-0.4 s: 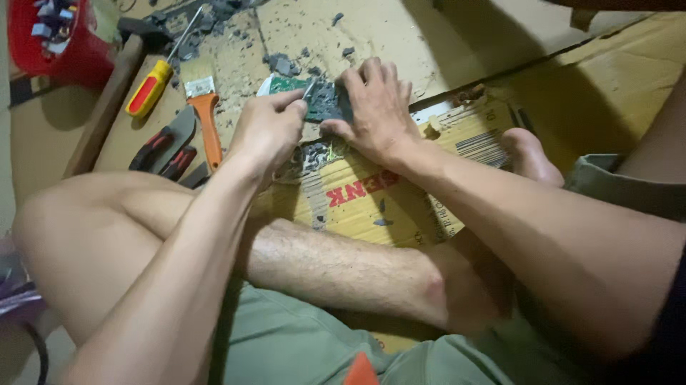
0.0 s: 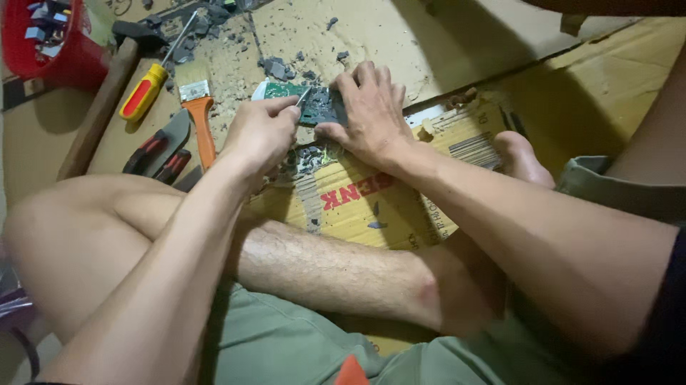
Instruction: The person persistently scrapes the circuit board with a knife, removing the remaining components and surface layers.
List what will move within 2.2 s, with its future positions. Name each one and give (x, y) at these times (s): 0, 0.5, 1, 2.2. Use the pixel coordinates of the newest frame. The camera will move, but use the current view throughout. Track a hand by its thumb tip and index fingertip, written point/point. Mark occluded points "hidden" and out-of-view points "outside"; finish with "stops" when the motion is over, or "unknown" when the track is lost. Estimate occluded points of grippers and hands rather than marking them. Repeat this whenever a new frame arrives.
green circuit board: (309, 104) (307, 107) (303, 107) (326, 78)
thin metal scraping tool: (301, 98) (297, 109) (295, 122) (256, 145)
orange-handled paintbrush: (198, 111) (198, 111) (198, 111) (232, 100)
left hand: (292, 109)/(297, 99) (291, 121)/(293, 110) (285, 144)/(298, 134) (214, 115)/(228, 128)
right hand: (315, 129)/(334, 91) (316, 132)/(332, 90) (313, 133)/(332, 93) (365, 55)/(364, 47)

